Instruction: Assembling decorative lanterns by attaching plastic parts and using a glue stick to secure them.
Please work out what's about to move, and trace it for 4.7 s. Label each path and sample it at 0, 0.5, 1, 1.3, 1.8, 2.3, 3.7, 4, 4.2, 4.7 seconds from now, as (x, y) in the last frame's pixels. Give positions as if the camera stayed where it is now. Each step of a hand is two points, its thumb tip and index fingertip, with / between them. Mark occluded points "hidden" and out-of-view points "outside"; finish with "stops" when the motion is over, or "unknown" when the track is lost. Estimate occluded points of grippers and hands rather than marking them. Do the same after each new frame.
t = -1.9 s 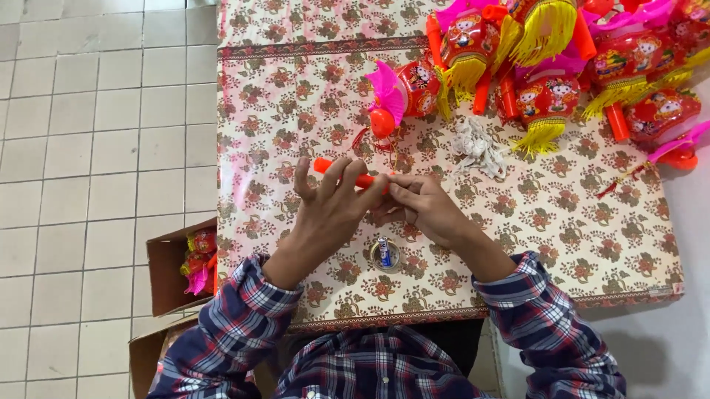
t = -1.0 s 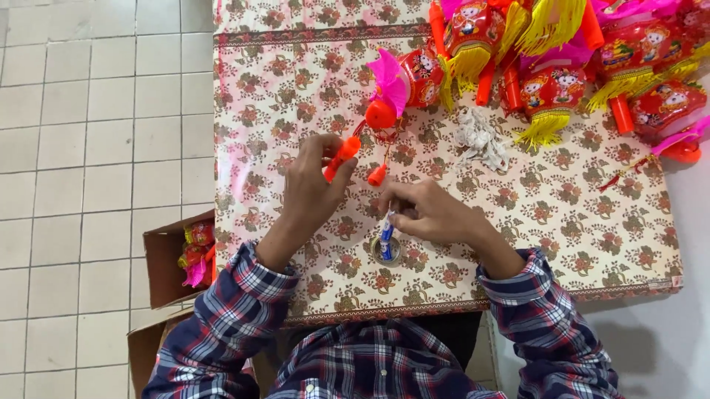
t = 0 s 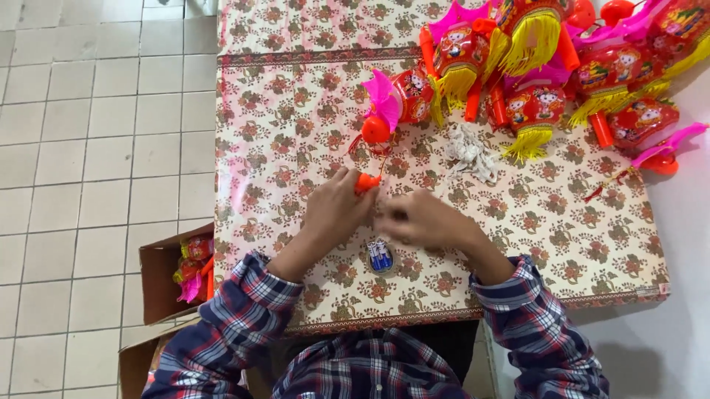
orange lantern handle tube: (359, 184) (364, 187) (375, 184) stops
left hand: (378, 196)/(360, 190) (378, 183)/(379, 190) (385, 193)/(388, 184) (385, 195)/(388, 187) (382, 198)/(372, 180) (386, 195)/(375, 180) (376, 187)/(383, 205) (388, 202)/(368, 183) (375, 190)/(381, 191) (386, 199)/(379, 192)
right hand: (379, 234)/(385, 233) (393, 172)/(389, 174) (392, 173)/(390, 165) (383, 182)/(383, 164) (387, 180)/(387, 165) (384, 181)/(384, 166) (390, 176)/(390, 170) (384, 179)/(390, 175) (388, 180)/(388, 167) (384, 184)/(385, 174)

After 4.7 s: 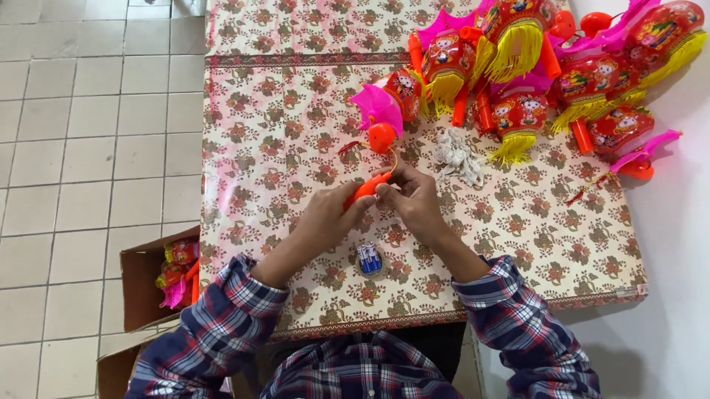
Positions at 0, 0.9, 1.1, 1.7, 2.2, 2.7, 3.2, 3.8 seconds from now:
red lantern with pink top: (397, 96) (394, 102) (391, 106) (276, 213) (109, 347) (185, 291) (197, 281) hidden
orange lantern handle tube: (364, 192) (316, 150) (301, 139) (217, 219) (53, 370) (166, 295) (172, 285) hidden
left hand: (375, 203)/(368, 196) (326, 160)/(327, 153) (292, 147)/(316, 142) (259, 222)/(232, 189) (108, 369)/(63, 332) (184, 295)/(169, 291) (198, 282)/(192, 283) (234, 295)/(234, 258)
right hand: (373, 188)/(374, 179) (381, 119)/(390, 78) (374, 128)/(401, 88) (310, 213)/(308, 173) (152, 359)/(156, 293) (183, 300)/(196, 275) (207, 285)/(211, 268) (264, 280)/(249, 266)

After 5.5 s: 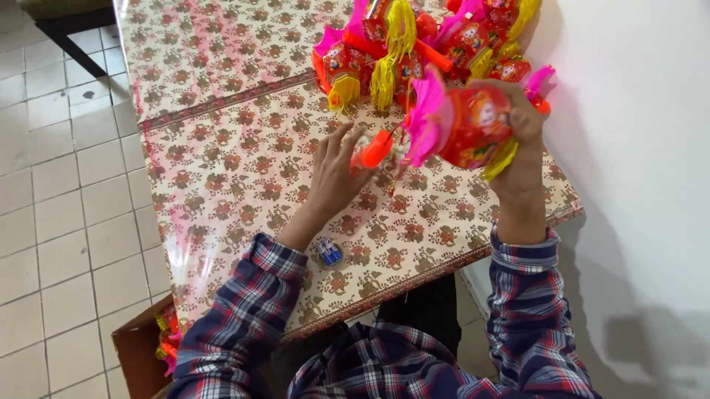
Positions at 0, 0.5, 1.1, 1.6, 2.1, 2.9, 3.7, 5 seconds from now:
blue and white battery: (327, 254) (327, 254) (327, 254) (327, 254) (327, 254) (327, 254) (327, 254) (319, 236)
blue and white battery: (334, 252) (334, 252) (334, 252) (334, 252) (334, 252) (334, 252) (334, 252) (325, 233)
red lantern with pink top: (472, 125) (378, 113) (358, 125) (364, 127) stops
orange lantern handle tube: (364, 158) (257, 162) (293, 185) (309, 190) (307, 192) (308, 189) (296, 209) (268, 179)
left hand: (376, 167)/(364, 126) (268, 158)/(260, 160) (300, 195)/(293, 181) (309, 201)/(307, 188) (302, 199)/(301, 190) (306, 193)/(303, 185) (305, 200)/(311, 214) (279, 179)/(280, 166)
right hand: (517, 104)/(479, 77) (391, 89)/(384, 89) (365, 111)/(365, 93) (314, 194)/(311, 178) (314, 198)/(310, 182) (317, 197)/(313, 182) (317, 206)/(312, 202) (317, 250)/(314, 233)

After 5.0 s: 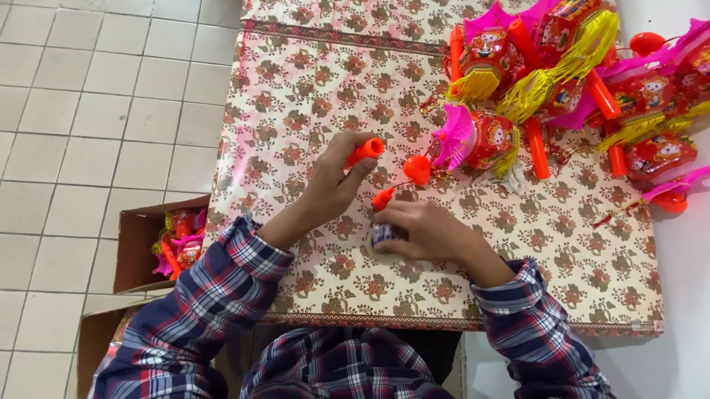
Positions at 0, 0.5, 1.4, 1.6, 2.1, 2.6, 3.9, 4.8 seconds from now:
blue and white battery: (379, 234) (411, 198) (426, 200) (407, 198) hidden hidden hidden hidden
blue and white battery: (386, 234) (417, 204) hidden hidden hidden hidden hidden hidden
orange lantern handle tube: (363, 153) (384, 175) (396, 197) (392, 193) (362, 180) (385, 188) (394, 186) (385, 180)
left hand: (374, 158)/(380, 143) (392, 187)/(398, 169) (408, 216)/(413, 198) (411, 225)/(401, 193) (375, 186)/(362, 182) (386, 202)/(384, 186) (387, 197)/(393, 184) (390, 194)/(385, 168)
right hand: (373, 250)/(374, 228) (404, 205)/(411, 187) (413, 206)/(440, 206) (396, 204)/(405, 200) (379, 202)/(376, 195) (395, 198)/(396, 177) (400, 199)/(404, 180) (400, 189)/(406, 176)

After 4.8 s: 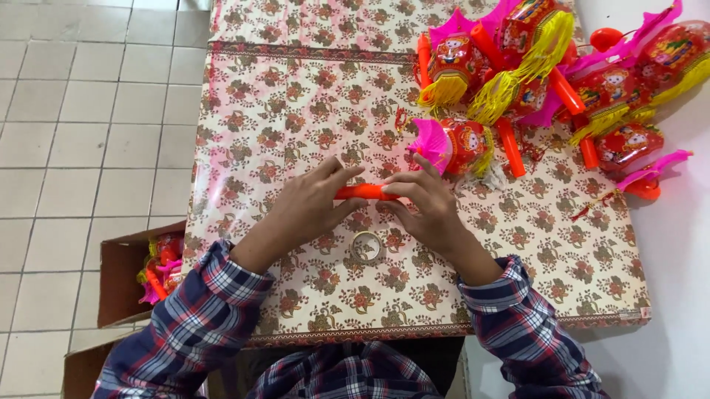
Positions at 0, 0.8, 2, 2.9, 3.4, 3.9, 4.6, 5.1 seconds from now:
red lantern with pink top: (460, 147) (460, 147) (460, 147) (455, 142) (436, 152) (398, 161) (394, 164) (417, 158)
orange lantern handle tube: (362, 192) (362, 195) (372, 193) (339, 159) (329, 163) (336, 161) (330, 164) (331, 176)
left hand: (367, 205)/(360, 180) (366, 208)/(358, 190) (368, 202)/(369, 183) (332, 167)/(339, 167) (320, 157)/(341, 142) (330, 165)/(346, 143) (304, 147)/(347, 155) (332, 164)/(343, 162)
right hand: (378, 199)/(381, 186) (379, 201)/(382, 187) (382, 202)/(391, 188) (450, 163)/(455, 115) (441, 155)/(454, 128) (429, 159)/(422, 147) (425, 163)/(423, 147) (395, 171)/(435, 130)

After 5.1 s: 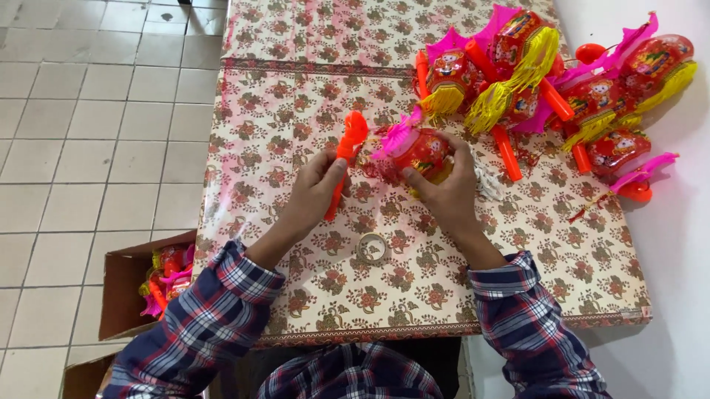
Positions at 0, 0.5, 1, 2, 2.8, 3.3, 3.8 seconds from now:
orange lantern handle tube: (339, 177) (379, 211) (385, 204) (397, 202) (386, 194) stops
left hand: (340, 165)/(350, 164) (395, 229)/(380, 204) (391, 219)/(381, 207) (383, 216)/(398, 197) (389, 208)/(384, 194) (386, 206)/(391, 192) (388, 210)/(385, 194)
right hand: (400, 172)/(437, 133) (386, 205)/(395, 192) (393, 201)/(396, 193) (402, 198)/(412, 202) (397, 191)/(397, 194) (400, 190)/(394, 190) (399, 191)/(399, 194)

